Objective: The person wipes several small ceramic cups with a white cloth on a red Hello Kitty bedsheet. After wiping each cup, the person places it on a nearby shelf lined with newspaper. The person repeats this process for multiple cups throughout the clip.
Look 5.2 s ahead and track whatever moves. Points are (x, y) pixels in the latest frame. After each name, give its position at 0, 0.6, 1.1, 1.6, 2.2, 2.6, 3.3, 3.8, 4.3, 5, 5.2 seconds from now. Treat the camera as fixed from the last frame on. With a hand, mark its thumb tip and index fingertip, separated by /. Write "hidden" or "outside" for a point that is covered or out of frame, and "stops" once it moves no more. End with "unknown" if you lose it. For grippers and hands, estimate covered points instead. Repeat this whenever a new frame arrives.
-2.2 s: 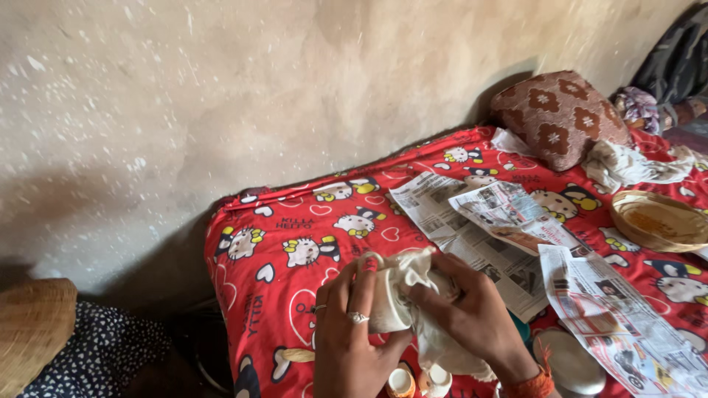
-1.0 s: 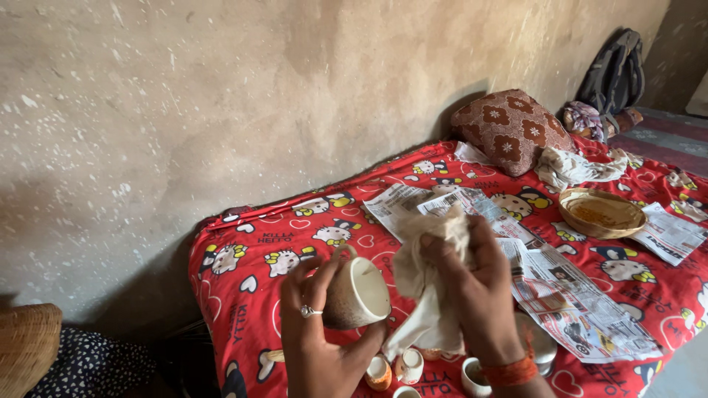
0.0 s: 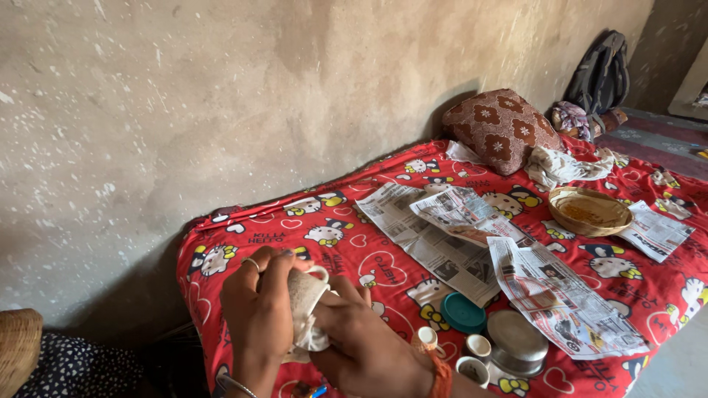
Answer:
brown and cream ceramic cup with handle: (306, 296) (303, 256) (314, 304) (321, 284) (327, 300) (325, 292) (334, 281) (337, 315) (334, 301) (329, 288) (327, 284)
white wiping cloth: (311, 329) (338, 322) (333, 333) (338, 354) (339, 330) (341, 355) (365, 345) (353, 338) (361, 303) (298, 291) (301, 290)
left hand: (284, 254)/(300, 267) (292, 255)/(292, 243) (311, 263)/(322, 259) (298, 251)/(318, 244) (318, 258)/(329, 270) (302, 255)/(324, 238) (285, 246)/(319, 227) (320, 258)/(335, 279) (325, 267)/(321, 284) (281, 299)/(295, 278) (288, 291)/(304, 275)
right hand: (323, 356)/(303, 341) (331, 292)/(308, 270) (335, 338)/(312, 327) (343, 325)/(319, 297) (346, 332)/(330, 319) (351, 329)/(331, 321) (366, 315)/(344, 295) (363, 354)/(349, 333) (376, 308)/(347, 297) (307, 331)/(286, 284) (313, 309)/(297, 267)

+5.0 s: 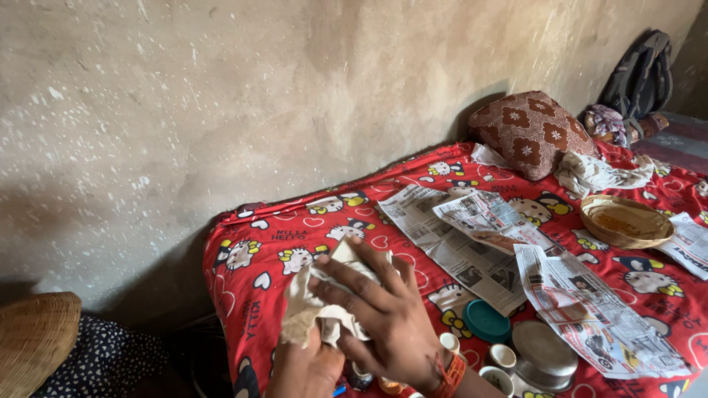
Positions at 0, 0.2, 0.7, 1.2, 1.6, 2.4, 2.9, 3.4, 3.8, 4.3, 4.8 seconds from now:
brown and cream ceramic cup with handle: (353, 290) (352, 286) (349, 278) (330, 294) (341, 285) (343, 297) hidden hidden hidden (263, 293) (242, 302)
white wiping cloth: (327, 293) (332, 292) (383, 284) (346, 281) (363, 327) (368, 315) (292, 283) (223, 283) (277, 294) (289, 287) (272, 309)
left hand: (306, 298)/(320, 278) (314, 291)/(329, 276) (301, 286)/(327, 298) (302, 280)/(333, 274) (300, 270)/(319, 276) (304, 265)/(293, 267) (263, 252)/(287, 285) (203, 253)/(226, 274) (224, 246)/(261, 295) (196, 239)/(243, 276) (201, 239)/(222, 306)
right hand: (336, 333)/(316, 286) (343, 312)/(329, 270) (377, 241)/(363, 238) (354, 291)/(342, 261) (376, 258)/(348, 256) (327, 343)/(335, 288) (290, 334)/(290, 265) (239, 342)/(217, 272) (265, 345)/(256, 270) (281, 344)/(271, 265) (265, 351)/(256, 305)

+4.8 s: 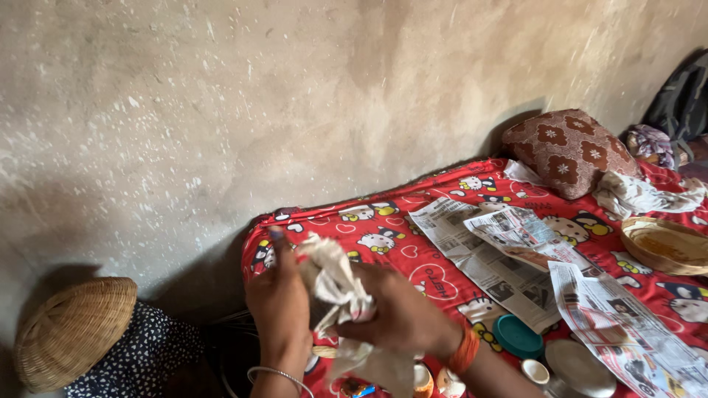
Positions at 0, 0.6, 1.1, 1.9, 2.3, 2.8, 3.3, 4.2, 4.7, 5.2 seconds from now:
brown and cream ceramic cup with handle: (309, 292) (287, 300) (292, 288) (299, 270) (310, 275) (312, 289) (328, 287) (344, 274) (333, 272) (351, 275)
white wiping cloth: (341, 298) (341, 353) (295, 323) (341, 296) (355, 297) (369, 281) (366, 306) (371, 309) (385, 312) (388, 288)
left hand: (276, 232)/(291, 293) (245, 250)/(266, 299) (272, 253)/(295, 256) (275, 237)/(292, 243) (289, 241)/(299, 246) (263, 262)/(287, 260) (287, 248)/(313, 250) (321, 246)/(357, 269) (340, 257)/(315, 265) (323, 263)/(331, 260)
right hand: (334, 336)/(326, 294) (326, 346)/(334, 296) (302, 323)/(280, 281) (343, 280)/(328, 266) (357, 277)/(347, 262) (375, 255)/(366, 241) (353, 263)/(349, 262) (369, 259)/(366, 263) (365, 271)/(370, 270) (395, 264)/(388, 238)

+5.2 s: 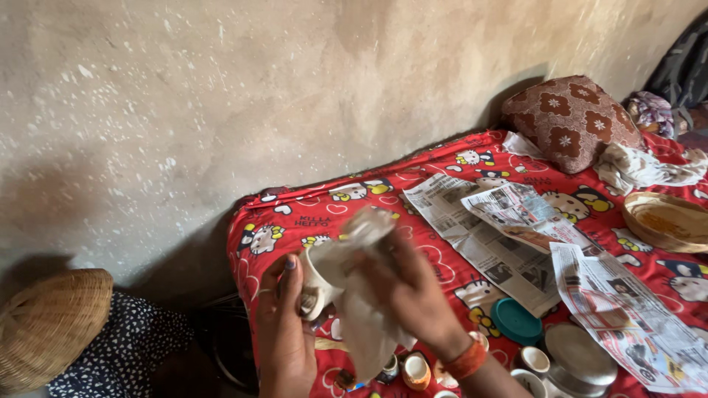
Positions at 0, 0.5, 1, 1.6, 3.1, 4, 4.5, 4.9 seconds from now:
brown and cream ceramic cup with handle: (321, 276) (282, 332) (318, 328) (315, 326) (330, 331) (322, 305) (300, 308) (293, 307)
white wiping cloth: (363, 293) (351, 307) (340, 393) (349, 362) (362, 381) (355, 345) (344, 331) (338, 327)
left hand: (287, 265)/(297, 260) (255, 288)/(277, 308) (302, 305)/(313, 288) (302, 271)/(326, 333) (308, 295)/(312, 326) (338, 297)/(316, 311) (295, 296)/(298, 300) (282, 287)/(307, 292)
right hand: (371, 265)/(363, 234) (333, 393)/(297, 361) (329, 388)/(306, 356) (337, 362)/(320, 354) (347, 382)/(320, 361) (346, 319)/(342, 278) (336, 344)/(332, 295) (330, 353)/(343, 302)

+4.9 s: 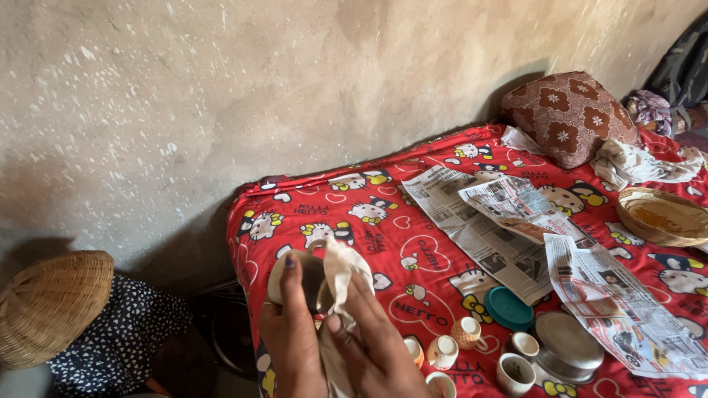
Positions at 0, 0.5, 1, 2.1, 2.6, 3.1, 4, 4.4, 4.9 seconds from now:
brown and cream ceramic cup with handle: (299, 281) (317, 316) hidden (295, 316) (240, 345) outside hidden hidden hidden
white wiping cloth: (341, 298) (321, 284) (308, 295) (361, 380) outside stops
left hand: (288, 261)/(311, 269) (277, 285)/(320, 271) (271, 277)/(305, 264) (309, 302)/(288, 318) (269, 334)/(235, 340) outside unknown
right hand: (332, 324)/(345, 278) (352, 333)/(317, 286) (350, 333)/(302, 299) (382, 396)/(363, 372) (286, 368)/(256, 319) outside unknown

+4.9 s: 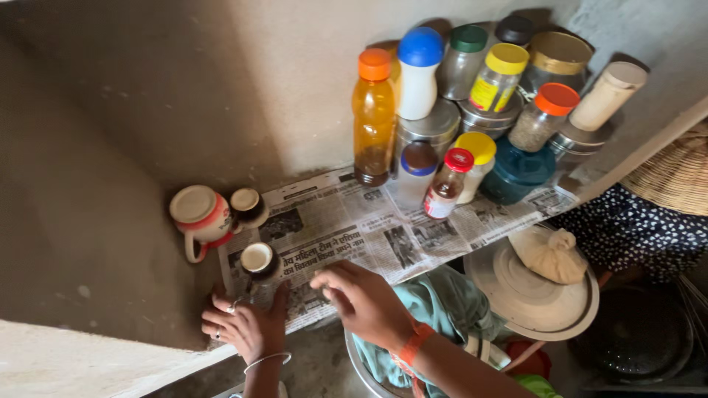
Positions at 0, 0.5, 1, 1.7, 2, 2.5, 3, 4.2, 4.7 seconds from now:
brown and cream ceramic cup with handle: (259, 263) (257, 260) (294, 205) (283, 188) (286, 181) (286, 181) hidden hidden hidden
left hand: (288, 285)/(213, 292) (269, 278)/(201, 261) (275, 261)/(214, 239) (276, 266)/(223, 249) (264, 264)/(225, 245) (423, 284)/(416, 260) outside outside outside
right hand: (328, 292)/(317, 282) (260, 285)/(240, 239) (278, 220)/(274, 188) (272, 211)/(270, 161) (284, 280)/(278, 220) (478, 383)/(495, 326) outside outside outside

